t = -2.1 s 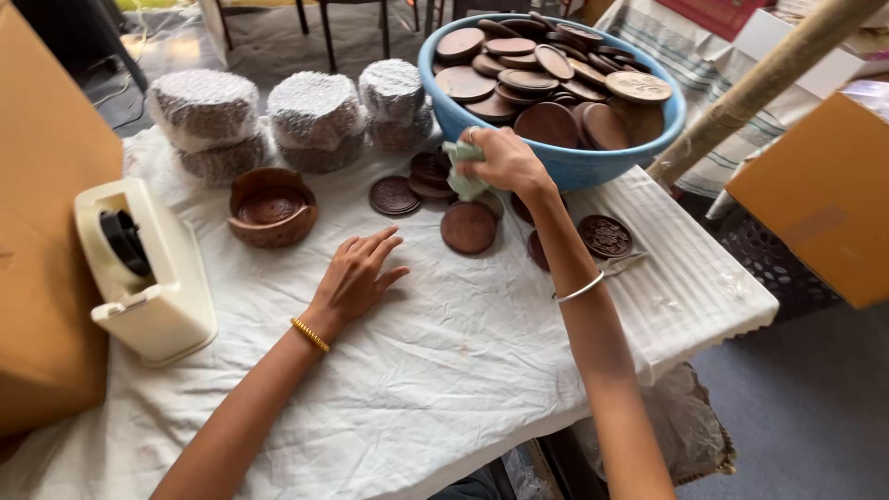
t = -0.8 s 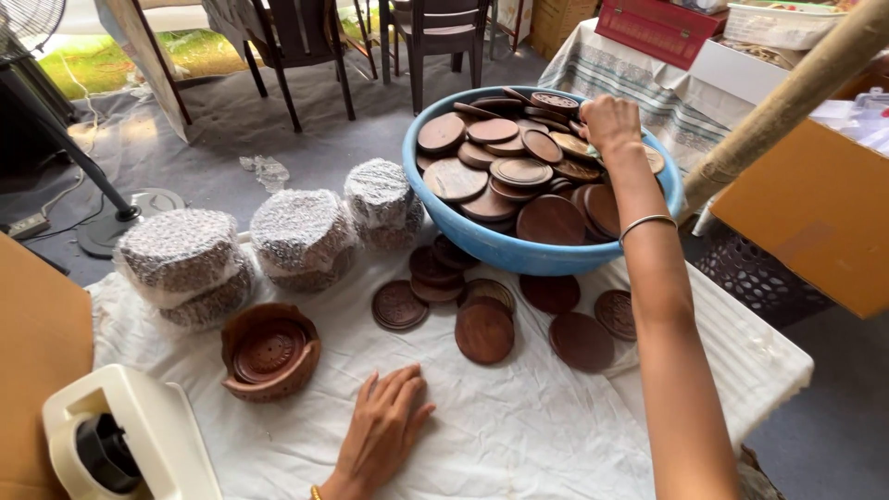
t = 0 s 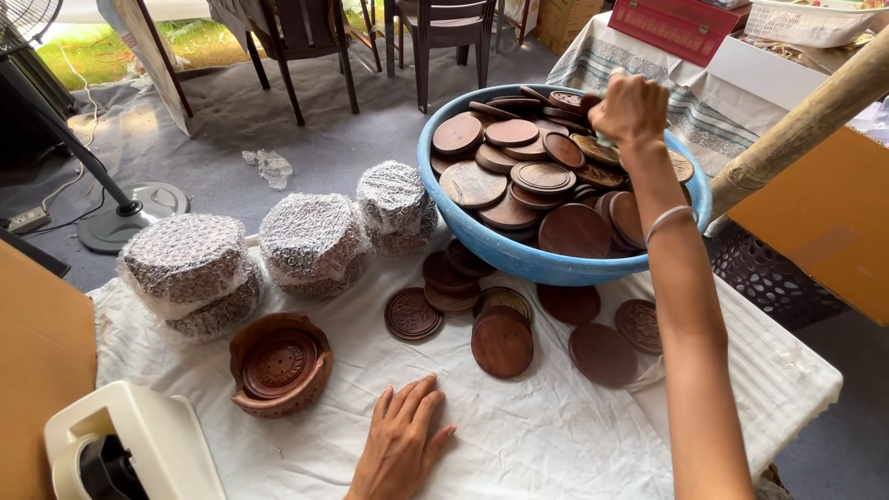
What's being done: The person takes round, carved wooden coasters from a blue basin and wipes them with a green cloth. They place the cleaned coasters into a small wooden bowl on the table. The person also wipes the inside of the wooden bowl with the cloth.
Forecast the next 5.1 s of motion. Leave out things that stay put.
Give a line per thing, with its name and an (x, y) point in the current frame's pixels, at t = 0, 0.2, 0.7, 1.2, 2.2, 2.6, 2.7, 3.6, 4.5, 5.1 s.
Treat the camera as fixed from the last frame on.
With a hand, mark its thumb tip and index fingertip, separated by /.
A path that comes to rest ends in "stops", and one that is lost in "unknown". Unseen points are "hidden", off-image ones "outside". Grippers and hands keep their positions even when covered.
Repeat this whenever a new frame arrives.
green cloth: (610, 116) (613, 107) (617, 150) (594, 158) (394, 304) (365, 349) (360, 358) hidden (548, 156) (549, 173)
reddish coaster with carved flower: hidden (585, 107) (588, 136) (521, 180) (277, 339) (281, 335) (281, 335) (265, 331) (612, 145) (612, 145)
right hand: (615, 108)/(620, 105) (619, 84)/(617, 73) (620, 133)/(628, 134) (567, 139)/(605, 127) (343, 339)/(308, 345) (344, 340)/(305, 343) (346, 345)/(302, 344) (333, 312)/(306, 301) (517, 143)/(528, 125) (519, 137)/(535, 140)

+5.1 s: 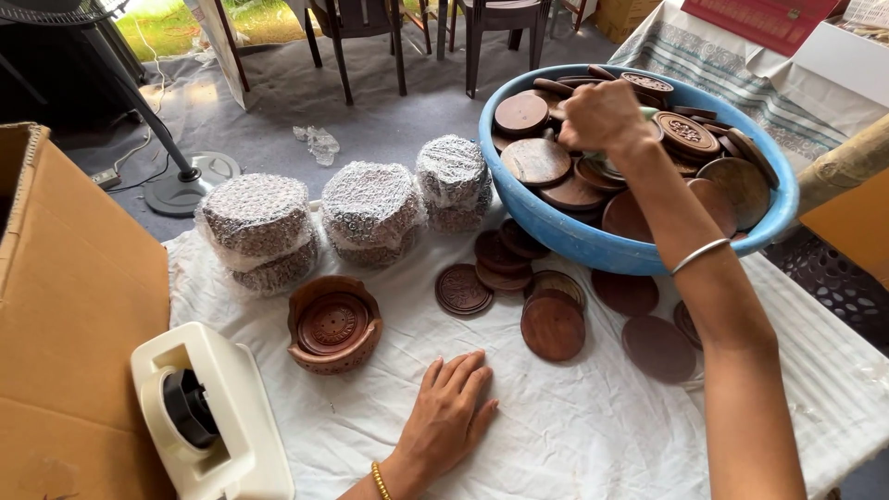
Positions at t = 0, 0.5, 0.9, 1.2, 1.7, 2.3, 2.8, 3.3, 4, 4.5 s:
green cloth: (606, 162) (591, 166) (538, 291) (528, 226) (669, 125) (656, 125) (652, 120) (515, 287) (614, 108) (577, 135)
brown coaster with fine floral carving: hidden (535, 187) (505, 332) (477, 344) (475, 345) (476, 346) (463, 342) (434, 339) hidden hidden
brown coaster with bold floral carving: hidden hidden hidden hidden (580, 115) (605, 107) (584, 96) (454, 322) (450, 329) (452, 331)
left hand: (495, 403)/(486, 370) (481, 376)/(469, 341) (482, 389)/(463, 332) (464, 371)/(472, 357) (462, 368)/(469, 360) (464, 369)/(473, 360) (442, 355)/(454, 343) (411, 340)/(437, 327) (441, 345)/(442, 329) (443, 345)/(444, 327)
right hand: (576, 123)/(594, 127) (550, 152)/(541, 149) (485, 304)/(474, 303) (499, 205)/(487, 209) (597, 143)/(612, 118) (626, 86)/(634, 82) (619, 71)/(617, 69) (461, 296)/(443, 281) (553, 114)/(515, 91) (556, 101)/(534, 91)

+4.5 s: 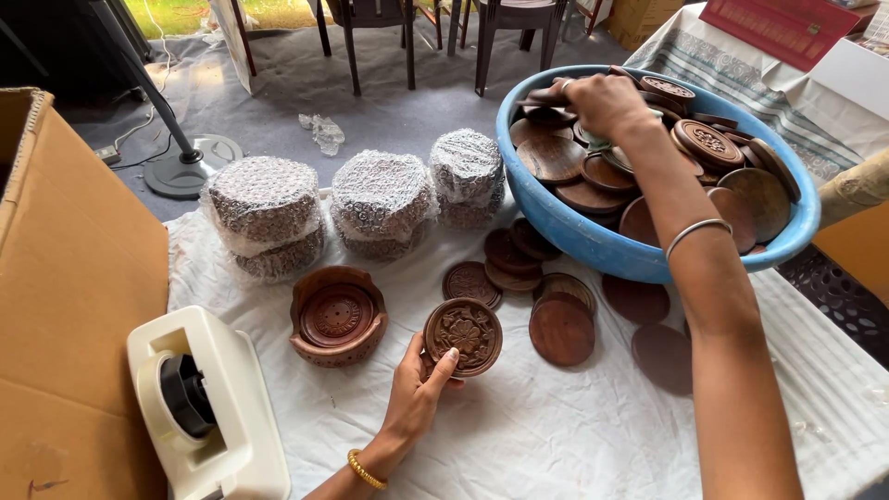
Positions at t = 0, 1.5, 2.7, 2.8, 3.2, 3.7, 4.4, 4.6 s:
green cloth: (597, 142) (580, 303) (575, 313) (574, 314) (555, 328) (531, 345) (541, 346) (567, 326)
brown coaster with bold floral carving: (463, 336) (460, 346) (460, 330) (415, 316) (369, 323) (287, 278) (297, 291) (297, 291)
reddish coaster with carved rings: (545, 100) (524, 330) (500, 310) (495, 316) (493, 311) (495, 311) (495, 311) (486, 308)
small dark carved coaster: hidden (517, 275) hidden hidden (477, 282) stops
left hand: (454, 351)/(453, 331) (448, 354)/(421, 314) (438, 337)/(433, 319) (386, 313)/(385, 303) (337, 307)/(326, 299) (262, 280)/(235, 270) (410, 335)/(391, 301) (444, 367)/(411, 304)
right hand: (578, 106)/(556, 94) (524, 288)/(501, 266) (480, 305)/(493, 298) (472, 312)/(486, 292) (477, 331)/(496, 260) (432, 371)/(432, 342) (448, 340)/(453, 332) (464, 317)/(475, 281)

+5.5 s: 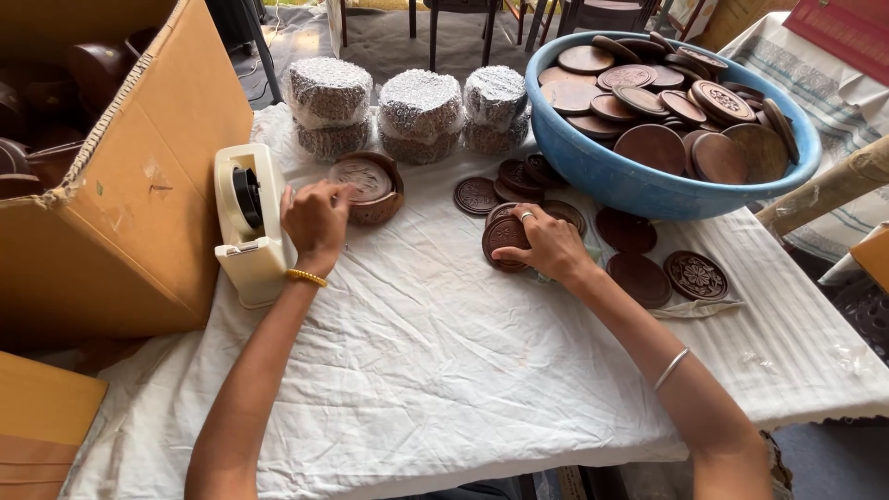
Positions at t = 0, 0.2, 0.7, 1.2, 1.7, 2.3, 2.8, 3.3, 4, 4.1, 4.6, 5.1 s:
green cloth: (590, 256) (591, 255) (586, 257) (586, 256) (584, 258) (558, 264) (587, 264) (613, 264) (610, 269) stops
brown coaster with fine floral carving: (358, 181) (366, 178) (380, 174) (381, 173) (380, 176) (418, 165) (486, 222) (519, 224) (509, 213) (506, 193) (359, 177) (359, 187)
reddish coaster with carved rings: (507, 242) (506, 241) (503, 242) (503, 243) (501, 243) (518, 237) (568, 199) (570, 259) (566, 270) stops
left hand: (360, 188)/(343, 184) (365, 189)/(351, 183) (399, 185)/(322, 139) (399, 190)/(326, 140) (407, 179)/(324, 144) (434, 191)/(383, 125) (494, 257)/(466, 198) (528, 257)/(510, 184) (519, 253)/(502, 181) (518, 232)/(497, 160) (380, 194)/(337, 154) (340, 175)/(338, 161)
right hand: (493, 258)/(517, 211) (492, 257)/(517, 210) (489, 258)/(518, 211) (488, 258)/(517, 212) (486, 258)/(516, 213) (519, 218)/(530, 209) (577, 175)/(586, 177) (561, 237)/(576, 233) (553, 251)/(567, 248) stops

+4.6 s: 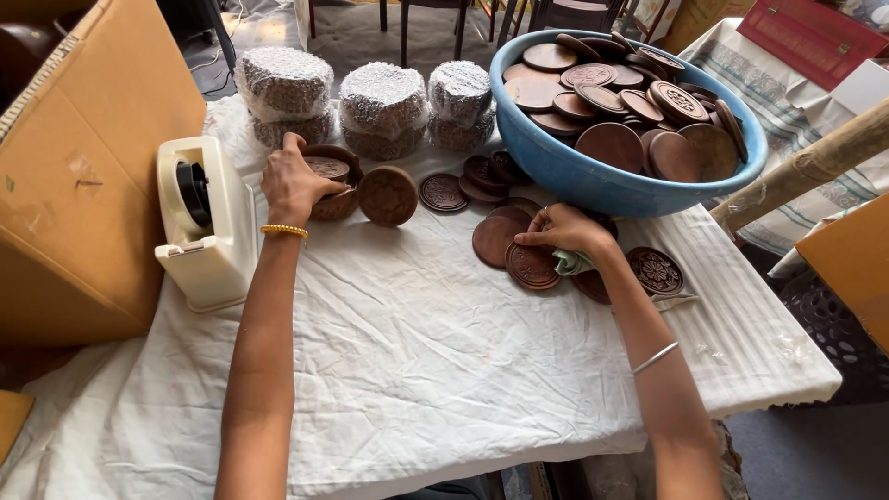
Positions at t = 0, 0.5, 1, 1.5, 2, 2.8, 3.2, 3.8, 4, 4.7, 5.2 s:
brown coaster with fine floral carving: (324, 168) (319, 179) (326, 169) (337, 143) (346, 178) (368, 259) stops
reddish coaster with carved rings: (532, 261) (531, 262) (530, 263) (529, 263) (530, 262) (535, 265) (536, 252) (525, 242) (526, 239) (512, 213) (499, 226)
small dark carved coaster: hidden hidden hidden hidden hidden (330, 175) (327, 176) (328, 182) (334, 174) (475, 226) (468, 225)
left hand: (345, 186)/(300, 144) (304, 166)/(302, 152) (352, 186)/(308, 174) (331, 155)/(322, 157) (381, 213)/(376, 207) (347, 187)/(295, 163) (348, 188)/(292, 162) (322, 179)/(273, 151) (329, 162)/(289, 136) (461, 224)/(453, 203) (436, 211)/(415, 180)
right hand: (516, 246)/(532, 240) (515, 246)/(534, 240) (514, 245)/(535, 241) (513, 246)/(534, 241) (514, 246)/(536, 241) (517, 249)/(535, 240) (526, 229)/(541, 230) (531, 223)/(543, 220) (531, 218)/(543, 217) (534, 201)/(529, 192) (517, 216)/(519, 208)

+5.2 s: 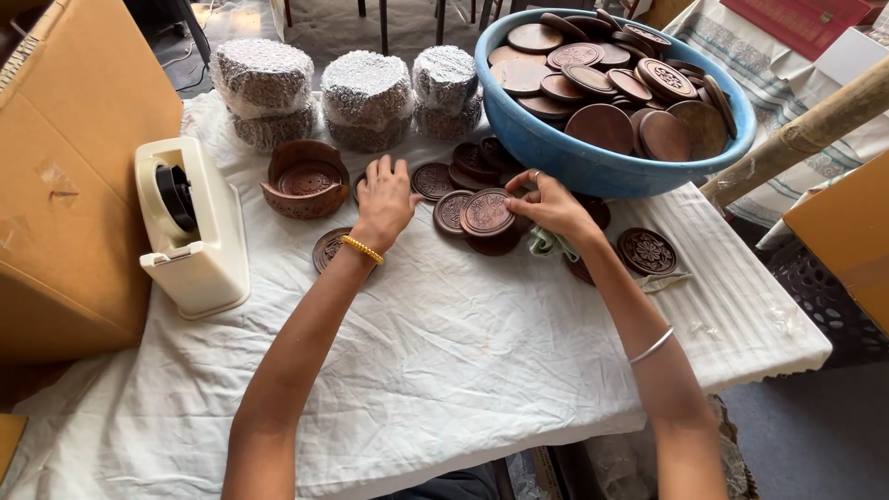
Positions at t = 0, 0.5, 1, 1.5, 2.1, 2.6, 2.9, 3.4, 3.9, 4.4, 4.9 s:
green cloth: (550, 242) (549, 252) (557, 249) (606, 217) (702, 148) (753, 160) (539, 205) (438, 268) (445, 265) (443, 267) (447, 275)
brown coaster with bold floral carving: (375, 187) (390, 189) (436, 200) (450, 190) stops
reddish coaster with carved rings: (488, 211) (497, 213) (504, 217) (555, 151) (689, 82) (700, 94) (716, 110) stops
plain reddish-brown coaster: (493, 236) (493, 236) (501, 238) (546, 152) (677, 104) hidden hidden hidden hidden hidden hidden
large dark plain coaster: hidden hidden hidden hidden hidden hidden hidden hidden hidden (562, 48) (557, 28)
left hand: (424, 199)/(401, 168) (469, 238)/(434, 185) (503, 269)/(470, 189) (509, 271)/(461, 176) (517, 255)/(481, 182) (517, 253)/(488, 186) (552, 226)/(510, 147) (424, 248)/(434, 229) (429, 247)/(436, 229) (427, 250)/(434, 233) (425, 258)/(444, 235)
right hand: (506, 201)/(507, 193) (494, 224)/(538, 195) (503, 229)/(534, 200) (560, 165)/(571, 163) (694, 93)/(737, 113) (713, 89)/(741, 80) (533, 136)/(531, 125) (538, 100)/(525, 64) (528, 105)/(562, 60) (559, 46)/(583, 34) (581, 18)/(580, 18)

